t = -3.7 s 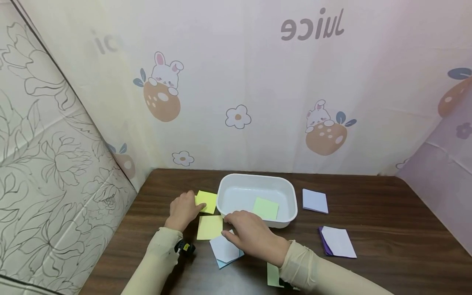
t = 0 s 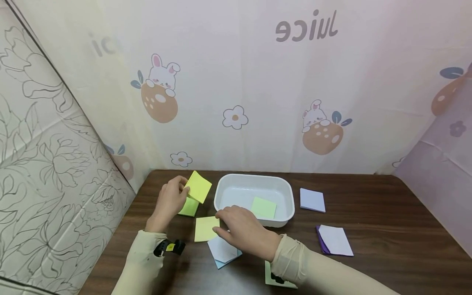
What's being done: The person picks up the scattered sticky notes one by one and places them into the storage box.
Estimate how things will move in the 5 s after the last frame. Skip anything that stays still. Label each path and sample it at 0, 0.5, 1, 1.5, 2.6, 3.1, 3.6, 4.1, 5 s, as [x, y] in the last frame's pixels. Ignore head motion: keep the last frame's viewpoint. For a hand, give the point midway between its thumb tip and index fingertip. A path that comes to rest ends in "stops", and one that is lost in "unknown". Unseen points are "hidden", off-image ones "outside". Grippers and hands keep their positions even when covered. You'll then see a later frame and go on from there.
bright yellow sticky note pad: [198, 187] [200, 184] [207, 183] [214, 184] [225, 190] [229, 191] [234, 194] [236, 194] [239, 196]
left hand: [194, 186] [195, 184] [203, 182] [210, 183] [223, 189] [227, 190] [232, 193] [233, 193] [238, 195]
right hand: [222, 227] [224, 227] [226, 226] [228, 226] [233, 226] [234, 223] [235, 225] [236, 223] [239, 224]

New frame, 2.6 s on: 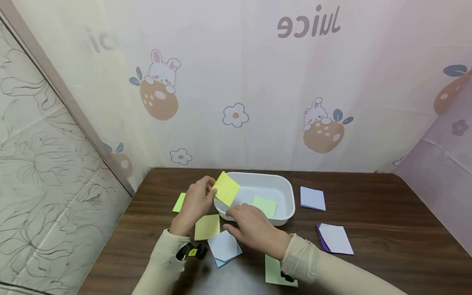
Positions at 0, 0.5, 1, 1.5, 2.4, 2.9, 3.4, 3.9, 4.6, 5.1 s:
bright yellow sticky note pad: [226, 188] [230, 190] [234, 193] [236, 192] [239, 195] [240, 197] stops
left hand: [223, 187] [227, 189] [232, 192] [234, 192] [238, 194] [239, 196] [240, 197] [242, 196] [242, 198] [241, 200]
right hand: [233, 224] [234, 222] [235, 223] [236, 222] [239, 223] [240, 221] [241, 221] [240, 221] [241, 221] [244, 217]

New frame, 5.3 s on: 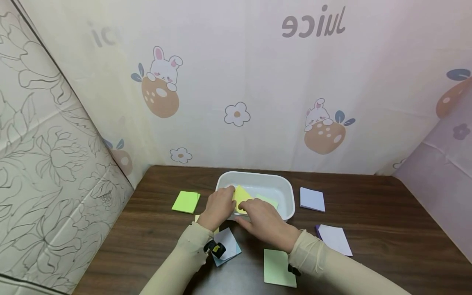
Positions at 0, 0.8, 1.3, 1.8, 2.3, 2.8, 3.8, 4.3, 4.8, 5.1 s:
left hand: [241, 199] [242, 200] [242, 200] [243, 197] [246, 197] [247, 197] [247, 201] [247, 203] [249, 203] [252, 206]
right hand: [244, 216] [246, 217] [246, 216] [248, 217] [251, 215] [252, 215] [260, 216] [265, 216] [268, 217] [271, 216]

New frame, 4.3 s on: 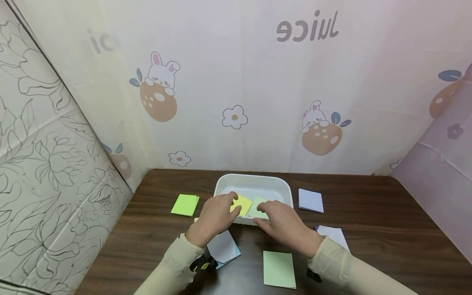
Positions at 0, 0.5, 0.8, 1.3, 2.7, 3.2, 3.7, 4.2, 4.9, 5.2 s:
left hand: [246, 205] [248, 205] [251, 207] [257, 210] [265, 215] [268, 217] [271, 218] [274, 218] [283, 221] [288, 223]
right hand: [263, 217] [267, 219] [270, 217] [276, 214] [294, 205] [300, 205] [305, 202] [311, 201] [317, 200] [318, 201]

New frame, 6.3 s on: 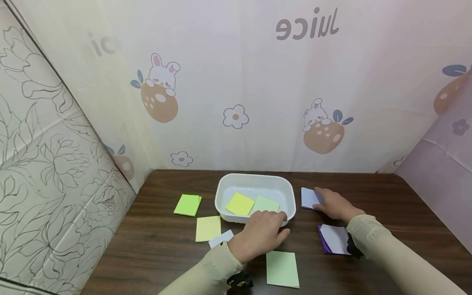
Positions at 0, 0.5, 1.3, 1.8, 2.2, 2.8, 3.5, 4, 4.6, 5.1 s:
lavender-blue sticky note pad: [313, 199] [315, 199] [316, 200] [318, 200] [321, 201] [325, 204] [324, 206] [325, 212] [325, 216] [326, 219]
left hand: [293, 227] [293, 227] [295, 226] [296, 228] [296, 229] [298, 229] [301, 231] stops
right hand: [323, 199] [326, 199] [331, 193] [332, 193] [334, 192] [336, 194] [335, 197] [335, 201] [335, 205] [336, 207]

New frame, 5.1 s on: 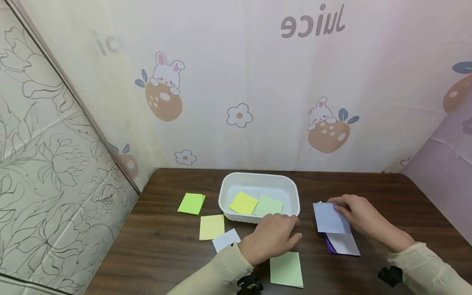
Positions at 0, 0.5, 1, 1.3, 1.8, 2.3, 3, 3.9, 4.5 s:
lavender-blue sticky note pad: [331, 218] [328, 218] [327, 218] [326, 218] [325, 218] [321, 217] [314, 213] [308, 212] [306, 213]
left hand: [306, 231] [303, 228] [301, 227] [301, 226] [301, 224] [299, 223] [295, 222] [289, 219] [287, 219]
right hand: [341, 207] [337, 207] [334, 207] [334, 207] [332, 205] [328, 205] [322, 201] [316, 201] [314, 203]

